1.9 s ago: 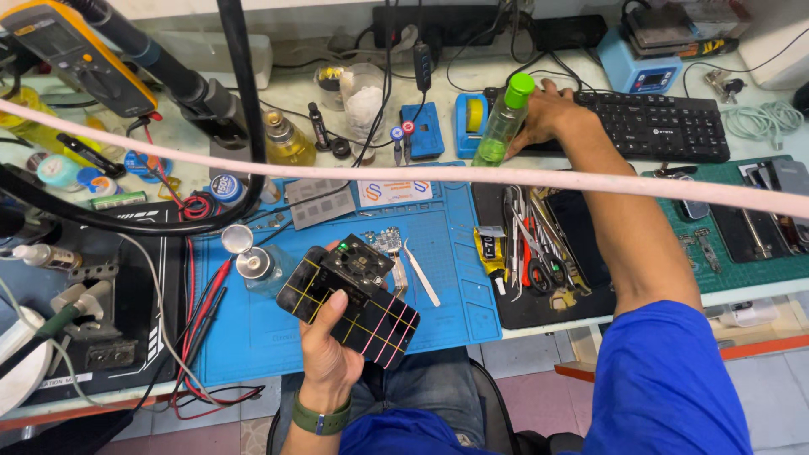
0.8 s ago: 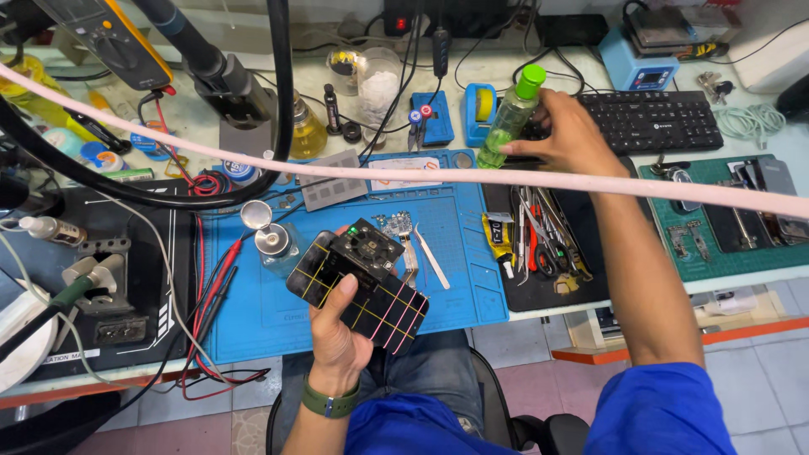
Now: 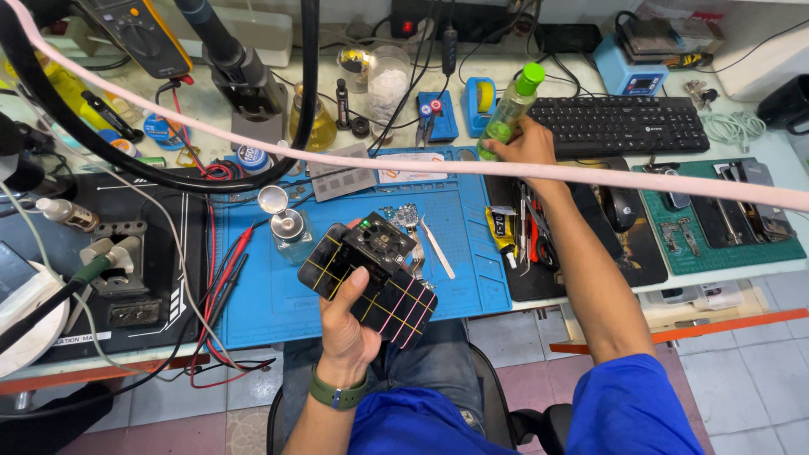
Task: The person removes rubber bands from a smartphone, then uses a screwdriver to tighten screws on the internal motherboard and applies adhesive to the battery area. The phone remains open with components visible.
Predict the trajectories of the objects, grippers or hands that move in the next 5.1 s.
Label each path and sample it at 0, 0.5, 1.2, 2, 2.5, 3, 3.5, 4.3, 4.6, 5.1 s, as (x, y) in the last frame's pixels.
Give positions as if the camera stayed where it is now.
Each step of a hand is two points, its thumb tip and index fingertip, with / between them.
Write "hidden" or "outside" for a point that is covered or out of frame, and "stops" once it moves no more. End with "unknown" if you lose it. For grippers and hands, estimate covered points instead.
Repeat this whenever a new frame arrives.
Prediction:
black smartphone: (368, 287) (373, 284) (393, 315) (407, 331) (400, 338) (373, 316) (376, 319) (376, 321) (379, 322) (376, 328)
small black fan module with green LED: (380, 241) (391, 242) (452, 227) (496, 316) (498, 360) (494, 322) (488, 333) (509, 377) (486, 369) (503, 376)
clear bottle with green cap: (512, 109) (491, 130) stops
pink rubber band: (408, 315) (411, 317) (407, 363) (406, 359) (405, 367) (404, 375) (406, 380) (409, 383) (413, 381) (405, 392)
left hand: (365, 274)/(358, 225) (375, 274)/(368, 223) (324, 268)/(417, 234) (363, 349)/(427, 259) (341, 382)/(427, 288) (281, 276)/(377, 239) (288, 274)/(383, 243) (293, 274)/(387, 257) (292, 276)/(389, 261) (295, 273)/(385, 264)
right hand: (486, 145)/(505, 127) (496, 198)/(496, 210) (465, 259)/(493, 181) (479, 377)/(567, 301) (452, 410)/(560, 323) (524, 373)/(507, 272) (508, 382)/(506, 283) (528, 416)/(534, 313) (502, 437)/(520, 319) (530, 451)/(526, 322)

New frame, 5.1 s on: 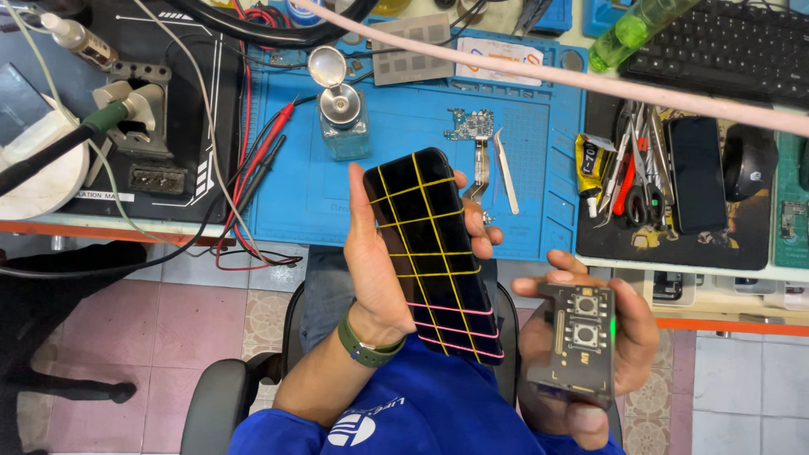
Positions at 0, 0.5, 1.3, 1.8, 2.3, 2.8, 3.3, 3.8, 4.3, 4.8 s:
black smartphone: (432, 253) (431, 254) (428, 251) (419, 253) (420, 259) (418, 259) (421, 241) (418, 226) (401, 221) (386, 215)
small black fan module with green LED: (576, 341) (546, 357) (561, 335) (548, 341) (550, 335) (585, 324) (567, 332) (567, 297) (541, 276) (494, 286)
pink rubber band: (454, 330) (455, 328) (456, 322) (455, 315) (456, 322) (450, 325) (449, 316) (452, 282) (445, 263) (435, 251)
left hand: (346, 169)/(461, 180) (346, 172)/(459, 183) (335, 176)/(455, 182) (304, 194)/(438, 195) (309, 195)/(438, 193) (311, 184)/(438, 186) (325, 167)/(436, 172) (321, 168)/(431, 141) (298, 180)/(399, 147) (290, 197)/(373, 150)
right hand: (595, 431)/(618, 287) (564, 432)/(593, 310) (591, 401)/(590, 274) (575, 433)/(585, 280) (584, 402)/(570, 276) (647, 383)/(584, 264) (585, 395)/(594, 278) (559, 351)/(612, 261) (555, 318)/(565, 236) (481, 330)/(532, 247)

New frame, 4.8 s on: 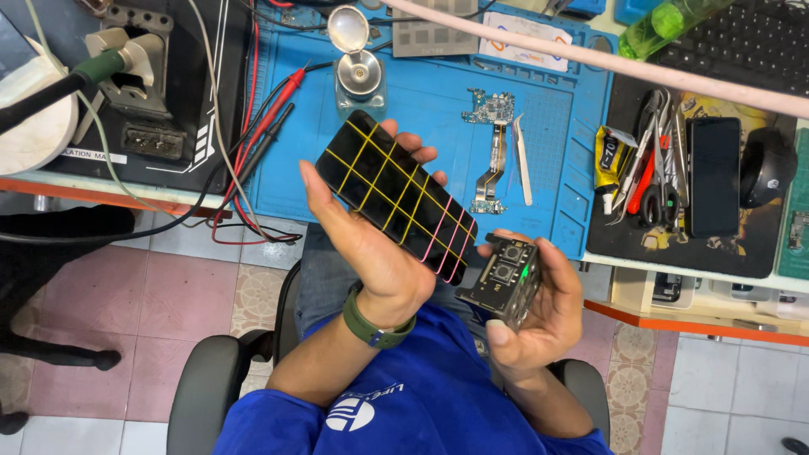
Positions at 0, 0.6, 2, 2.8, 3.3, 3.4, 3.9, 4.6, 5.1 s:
black smartphone: (398, 197) (408, 200) (452, 247) (452, 249) (454, 233) (456, 233) (432, 204) (421, 197) (420, 201)
small black fan module with green LED: (506, 279) (476, 277) (509, 303) (553, 216) (537, 257) (544, 243) (530, 215) (586, 45) (550, 9)
pink rubber band: (447, 239) (453, 230) hidden hidden hidden hidden (463, 245) (455, 239) (450, 247)
left hand: (298, 172)/(389, 127) (323, 215)/(403, 139) (403, 321)/(481, 175) (406, 319)/(482, 178) (410, 301)/(477, 166) (413, 299)/(481, 168) (343, 183)/(447, 129) (329, 145)/(432, 125) (335, 144)/(430, 128)
right hand: (489, 324)/(547, 241) (459, 324)/(519, 236) (494, 371)/(575, 246) (521, 294)/(624, 172) (518, 323)/(570, 214) (509, 304)/(581, 202) (503, 241)/(577, 177) (558, 47)/(604, 34) (520, 18)/(565, 19)

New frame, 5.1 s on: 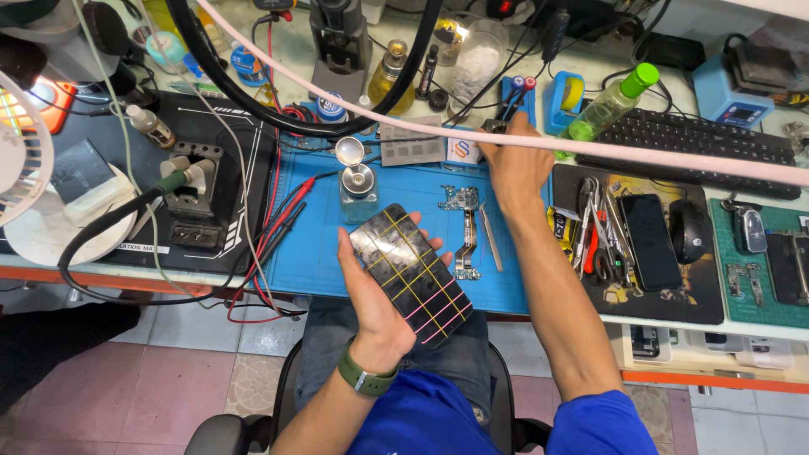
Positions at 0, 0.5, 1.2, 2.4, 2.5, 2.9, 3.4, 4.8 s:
black smartphone: (410, 274) (409, 268) (438, 288) (449, 382) (449, 382) (449, 378) (350, 278) (338, 274)
pink rubber band: (437, 312) (438, 306) (465, 334) (442, 384) (443, 385) (439, 381) (329, 257) (325, 227)
left hand: (339, 232)/(413, 216) (336, 226)/(418, 209) (349, 231)/(459, 221) (447, 426)/(478, 392) (448, 426)/(476, 389) (446, 420)/(477, 384) (325, 295)/(358, 231) (288, 244)/(357, 231)
right hand: (478, 134)/(511, 134) (505, 190)/(515, 197) (485, 315)/(480, 301) (497, 372)/(500, 333) (497, 371)/(494, 340) (496, 359)/(494, 341) (412, 316)/(417, 290) (429, 308)/(434, 298)

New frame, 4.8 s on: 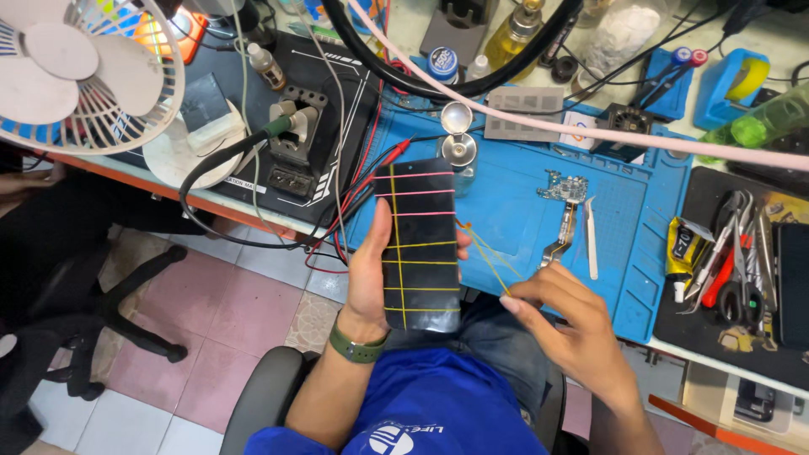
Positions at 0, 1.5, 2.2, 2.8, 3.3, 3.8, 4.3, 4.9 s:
black smartphone: (420, 245) (435, 287) (430, 240) (406, 251) (433, 275) (461, 286) (504, 279) (518, 301)
yellow rubber band: (487, 259) (527, 199) (502, 222) stops
yellow rubber band: (398, 246) hidden (424, 247) (422, 296) (535, 197) (498, 209) stops
pink rubber band: (416, 195) (451, 242) (417, 206) (388, 214) (430, 231) (460, 251) (520, 285) (571, 252)
left hand: (376, 206)/(446, 205) (422, 261)/(498, 256) (376, 223)/(449, 196) (377, 248)/(391, 177) (393, 225)/(474, 215) (457, 272)/(479, 232) (535, 328)/(504, 239) (539, 349)/(516, 247)
right hand: (509, 302)/(516, 293) (529, 213)/(528, 206) (469, 288)/(476, 267) (449, 344)/(443, 337) (523, 223)/(525, 215) (478, 252)/(481, 228) (557, 315)/(558, 310) (640, 212)/(623, 227)

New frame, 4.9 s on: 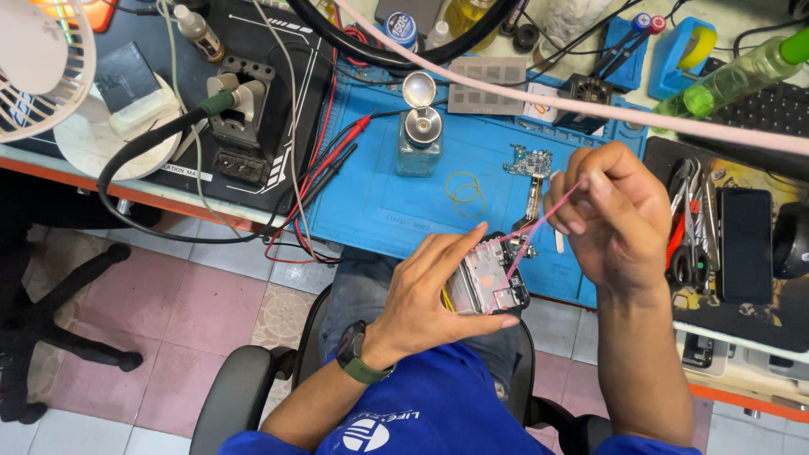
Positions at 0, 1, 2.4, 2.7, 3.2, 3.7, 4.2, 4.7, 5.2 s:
black smartphone: (487, 278) (480, 283) (419, 234) (405, 217) (398, 223) (391, 233) (293, 214) (322, 231) (352, 222)
glass pump dispenser with metal lid: (420, 139) (420, 139) (420, 139) (420, 139) (420, 139) (420, 139) (420, 139) (411, 134) (383, 121)
pink rubber band: (537, 225) (482, 258) (454, 201) stops
yellow rubber band: hidden hidden (439, 280) (433, 257) (425, 278) (416, 291) (460, 248) (458, 230) (456, 206)
left hand: (508, 324)/(482, 224) (489, 312)/(473, 220) (400, 199)/(401, 189) (395, 197)/(429, 191) (365, 210)/(433, 193) (350, 211)/(421, 198) (230, 231)/(304, 168) (257, 238)/(336, 182) (292, 215)/(363, 176)
right hand: (601, 181)/(585, 197) (501, 260)/(495, 263) (456, 290)/(451, 257) (428, 305)/(439, 258) (456, 303)/(441, 274) (446, 322)/(447, 305) (468, 240)/(465, 231) (405, 166)/(420, 113) (432, 183)/(434, 152)

